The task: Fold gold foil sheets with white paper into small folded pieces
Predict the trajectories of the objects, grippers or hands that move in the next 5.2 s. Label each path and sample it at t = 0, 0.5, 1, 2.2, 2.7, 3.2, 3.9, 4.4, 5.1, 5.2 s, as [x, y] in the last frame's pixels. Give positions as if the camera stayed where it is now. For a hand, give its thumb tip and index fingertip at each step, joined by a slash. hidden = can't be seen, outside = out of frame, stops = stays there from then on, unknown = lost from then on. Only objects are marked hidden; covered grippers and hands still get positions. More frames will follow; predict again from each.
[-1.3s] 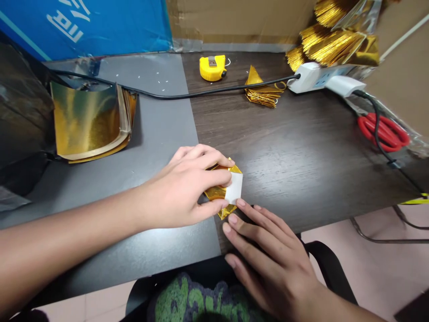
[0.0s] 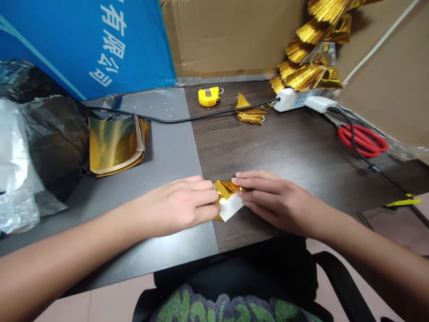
gold foil sheet with white backing: [229, 199] [229, 232] [231, 241] [227, 231] [228, 231] [228, 232] [232, 231] [233, 229] [234, 253] [227, 226]
left hand: [216, 209]/[213, 211] [210, 271]/[217, 251] [206, 259]/[217, 253] [207, 249]/[211, 249] [207, 243]/[205, 250] [206, 242]/[203, 251] [211, 245]/[220, 237] [206, 242]/[218, 236] [210, 254]/[222, 250] [208, 229]/[216, 231]
right hand: [248, 201]/[239, 199] [265, 253]/[246, 237] [265, 249]/[248, 247] [252, 232]/[247, 236] [252, 228]/[244, 235] [251, 223]/[249, 236] [254, 221]/[249, 225] [266, 212]/[262, 218] [256, 248]/[244, 250] [248, 222]/[237, 224]

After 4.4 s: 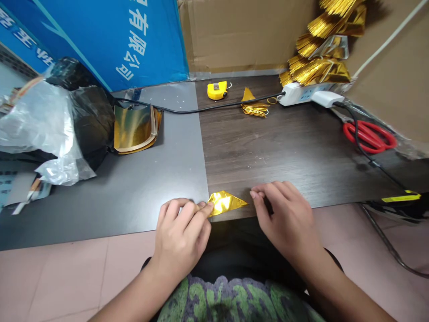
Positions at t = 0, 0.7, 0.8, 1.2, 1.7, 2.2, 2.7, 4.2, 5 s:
gold foil sheet with white backing: [225, 203] [222, 218] [217, 194] [211, 139] [215, 142] [216, 139] [261, 81] [255, 106] [251, 105]
left hand: [201, 211]/[211, 207] [203, 218]/[212, 215] [202, 195]/[208, 198] [200, 139]/[202, 146] [206, 139]/[205, 147] [201, 135]/[200, 145] [229, 91]/[232, 92] [235, 103]/[244, 99] [235, 102]/[242, 99]
right hand: [255, 191]/[252, 197] [241, 216]/[229, 213] [235, 192]/[224, 191] [216, 140]/[214, 138] [222, 137]/[221, 141] [226, 135]/[222, 139] [262, 83]/[265, 89] [264, 103]/[263, 104] [241, 112]/[250, 85]

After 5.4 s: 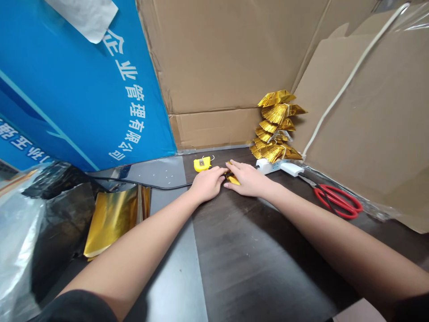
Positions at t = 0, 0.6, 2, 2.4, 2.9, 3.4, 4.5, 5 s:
left hand: [222, 177]/[228, 171] [222, 178]/[223, 174] [222, 179]/[222, 175] [225, 180]/[224, 173] [222, 178]/[222, 175] [223, 178]/[222, 176] [225, 179]/[222, 176] [235, 167]/[228, 165]
right hand: [225, 184]/[226, 165] [227, 184]/[222, 168] [225, 180]/[227, 175] [225, 177]/[226, 172] [225, 178]/[222, 165] [226, 178]/[227, 159] [225, 177]/[235, 171] [224, 177]/[234, 170]

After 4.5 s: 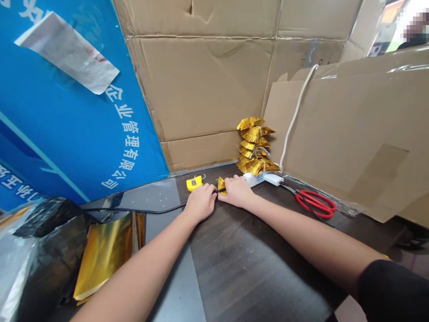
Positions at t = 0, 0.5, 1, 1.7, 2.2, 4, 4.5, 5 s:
small stack of folded gold pieces: [222, 187] [222, 190] [220, 182] [220, 181] [222, 168] [274, 173] [229, 206] [221, 228]
rubber-banded bundle of folded gold pieces: [261, 166] [261, 166] [261, 166] [261, 166] [261, 166] [259, 157] [217, 192] [215, 209]
left hand: [217, 195]/[214, 193] [225, 183]/[219, 182] unknown
right hand: [217, 194]/[226, 186] [216, 194]/[225, 186] [217, 189]/[224, 182] [213, 189]/[223, 171] [218, 175]/[221, 161] [284, 159]/[249, 160] [238, 207]/[222, 193] [230, 228]/[219, 222]

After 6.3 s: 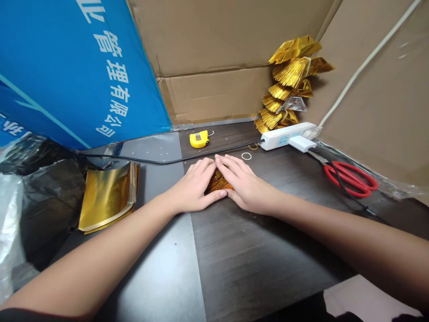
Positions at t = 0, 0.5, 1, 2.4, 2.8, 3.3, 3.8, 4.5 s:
small stack of folded gold pieces: [218, 187] [223, 186] [230, 184] [229, 185] [230, 185] [228, 183] stops
rubber-banded bundle of folded gold pieces: [218, 177] [220, 177] [226, 172] stops
left hand: [230, 195]/[226, 166] [227, 189]/[222, 162] [224, 190]/[222, 156] [225, 195]/[232, 168] [224, 193]/[235, 169] [225, 189]/[226, 159] [223, 186]/[222, 169] [224, 186]/[222, 169]
right hand: [224, 187]/[213, 161] [221, 191]/[212, 159] [234, 194]/[223, 151] [229, 192]/[218, 161] [228, 191]/[222, 156] [226, 188]/[221, 167] [226, 185]/[222, 170] [226, 186]/[222, 171]

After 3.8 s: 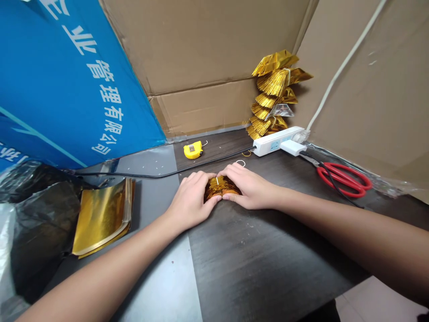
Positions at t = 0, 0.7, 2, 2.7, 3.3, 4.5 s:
small stack of folded gold pieces: [222, 191] [222, 191] [221, 205] [226, 211] [228, 197] [232, 200]
rubber-banded bundle of folded gold pieces: [218, 182] [218, 182] [217, 183] [209, 175] [211, 179] [212, 179]
left hand: [218, 196]/[217, 179] [220, 196]/[217, 179] [212, 193]/[215, 170] [201, 179]/[206, 167] [208, 190]/[210, 167] [208, 188]/[209, 166]
right hand: [222, 195]/[217, 181] [222, 196]/[217, 181] [230, 200]/[224, 198] [235, 203]/[232, 207] [239, 192]/[232, 194] [240, 194]/[230, 196]

